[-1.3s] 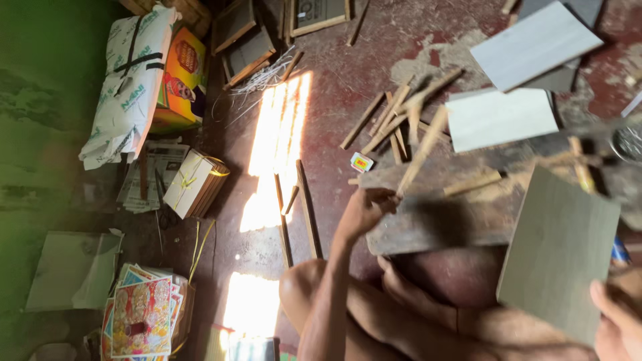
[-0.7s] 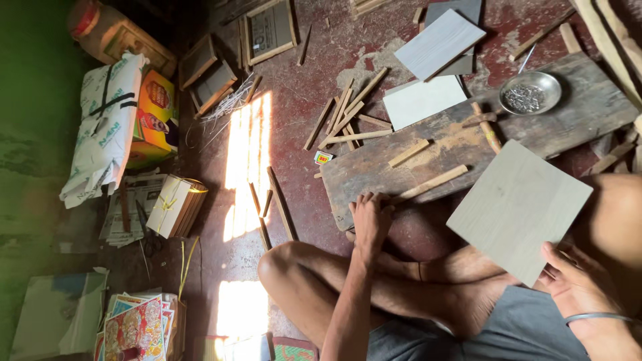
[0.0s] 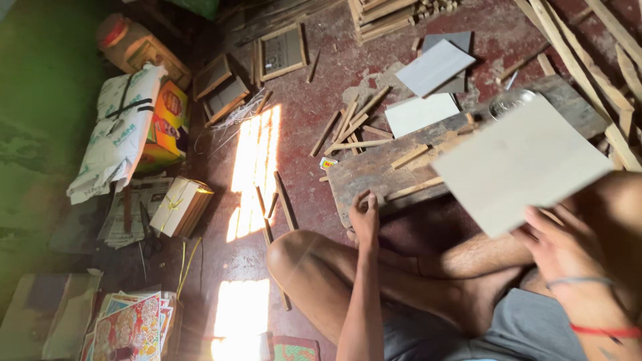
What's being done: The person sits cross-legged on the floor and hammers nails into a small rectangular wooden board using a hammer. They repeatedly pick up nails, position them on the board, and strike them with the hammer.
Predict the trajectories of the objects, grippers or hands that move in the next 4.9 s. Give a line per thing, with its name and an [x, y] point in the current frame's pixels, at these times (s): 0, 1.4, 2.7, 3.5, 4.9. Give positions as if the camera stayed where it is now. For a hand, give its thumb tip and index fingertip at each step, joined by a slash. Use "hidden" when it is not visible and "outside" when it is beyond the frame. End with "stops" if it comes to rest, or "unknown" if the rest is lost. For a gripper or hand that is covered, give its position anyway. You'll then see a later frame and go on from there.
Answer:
pale rectangular wooden board: [522, 163] [421, 155] [428, 153] [428, 147] [424, 146]
left hand: [372, 192]/[370, 188] [382, 164]/[377, 161] [369, 164]/[360, 156] [444, 194]/[427, 162] [386, 177]/[384, 179]
right hand: [534, 215]/[531, 197] [473, 160]/[472, 158] [480, 160]/[480, 156] stops

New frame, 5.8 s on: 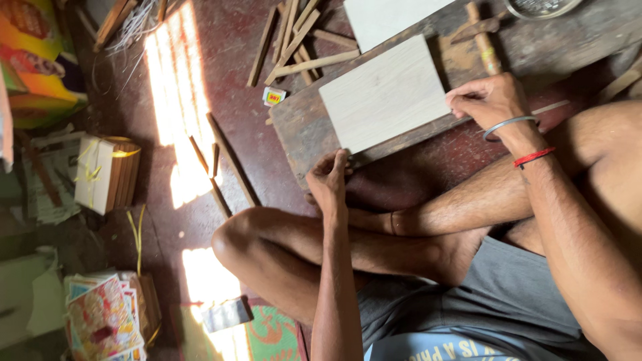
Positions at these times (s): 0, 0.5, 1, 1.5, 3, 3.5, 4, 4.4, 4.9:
left hand: [342, 152]/[343, 150] [333, 148]/[338, 148] [327, 150]/[332, 150] [327, 154]/[332, 153] [408, 192]/[407, 190] [409, 203]/[408, 199] [409, 205]/[409, 200] [462, 201]/[457, 187] [422, 164]/[422, 165]
right hand: [451, 100]/[450, 96] outside outside outside unknown

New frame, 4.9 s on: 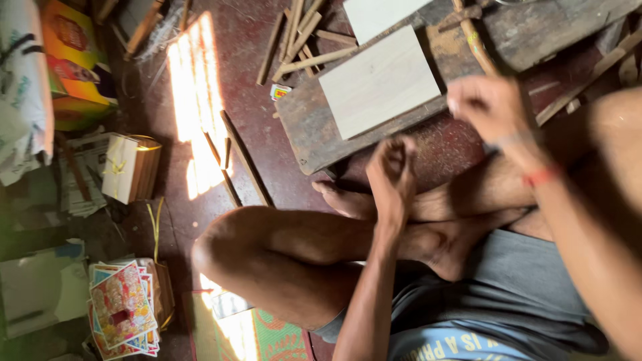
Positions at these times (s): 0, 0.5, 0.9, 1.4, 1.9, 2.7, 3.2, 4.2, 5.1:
pale rectangular wooden board: [380, 82] [375, 74] [376, 77] [374, 78] [375, 76] [375, 80] [374, 81] [356, 83] [324, 88]
left hand: [411, 146]/[411, 147] [408, 117]/[408, 111] [417, 100]/[414, 91] [428, 96]/[424, 87] [345, 103]/[341, 102] [327, 113]/[327, 114] [325, 113]/[325, 112] [308, 112]/[307, 112] [280, 122]/[281, 120]
right hand: [452, 108]/[450, 95] [431, 70]/[428, 52] [431, 72]/[429, 55] [431, 73]/[429, 57] [432, 72]/[429, 57] [429, 71]/[428, 56] [432, 72]/[429, 54] [450, 95]/[444, 82] [451, 88]/[442, 79]

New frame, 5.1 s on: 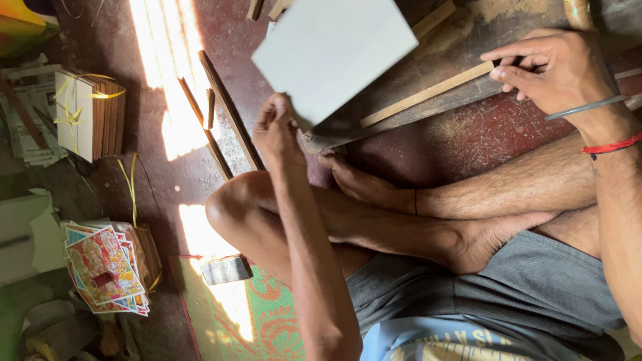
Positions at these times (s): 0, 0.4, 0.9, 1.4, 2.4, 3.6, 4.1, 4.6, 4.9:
pale rectangular wooden board: [334, 52] [348, 61] [343, 64] [360, 60] [388, 60] [392, 60] stops
left hand: [281, 101]/[282, 97] [295, 109]/[295, 107] [292, 112]/[296, 110] [306, 107]/[305, 105] [331, 99]/[328, 96] [337, 93]/[333, 89] stops
right hand: [498, 71]/[488, 56] [504, 70]/[494, 58] [500, 67]/[496, 59] [493, 78]/[490, 61] [467, 45]/[464, 32] [471, 51]/[469, 41] stops

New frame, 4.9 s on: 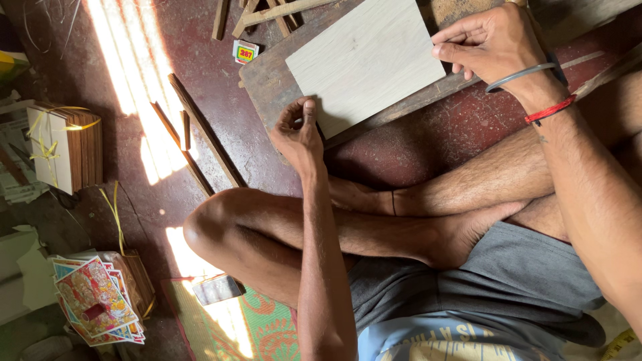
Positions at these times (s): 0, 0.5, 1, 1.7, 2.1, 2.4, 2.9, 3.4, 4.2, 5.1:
left hand: [311, 100]/[308, 99] [311, 101]/[307, 99] [299, 102]/[297, 101] [426, 150]/[437, 141] [434, 141]/[446, 134] [436, 138]/[446, 131] [443, 139]/[445, 135] [450, 180]/[448, 172] [451, 184]/[451, 170] [440, 96]/[432, 87]
right hand: [438, 50]/[437, 40] [437, 50]/[435, 40] [448, 44]/[445, 35] [440, 43]/[441, 22] [438, 43]/[440, 25] [437, 40]/[440, 24] [449, 34]/[449, 22] [458, 178]/[450, 167] [465, 177]/[472, 161] [571, 54]/[583, 30]

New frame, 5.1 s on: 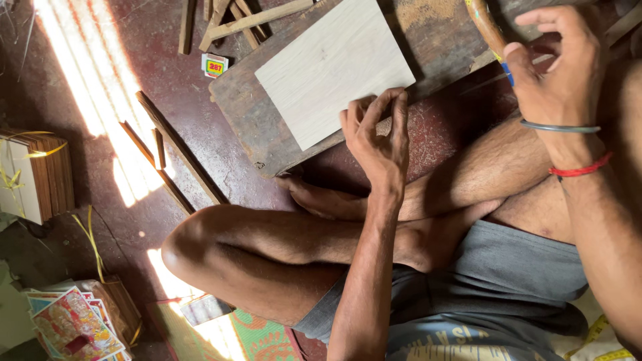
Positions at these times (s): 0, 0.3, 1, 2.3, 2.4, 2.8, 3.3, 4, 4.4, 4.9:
hammer with blue-taped wooden handle: [485, 22] [485, 22] [488, 31] [463, 78] [470, 75] [455, 54] [439, 56] [452, 90] [439, 94] [438, 93]
left hand: [405, 101]/[396, 93] [411, 100]/[407, 89] [412, 92]/[407, 82] [416, 95]/[411, 83] [415, 96]/[411, 83] [414, 98]/[410, 84] [416, 96]/[409, 84] [416, 97]/[408, 89] [412, 100]/[407, 87] [411, 99]/[407, 86]
right hand: [520, 54]/[526, 32] [510, 56]/[516, 38] [493, 61]/[505, 34] [464, 103]/[460, 98] [451, 103]/[460, 98] [425, 85]/[445, 70] [425, 87]/[437, 82] [450, 100]/[457, 79] [442, 108]/[444, 77] [450, 108]/[452, 76]

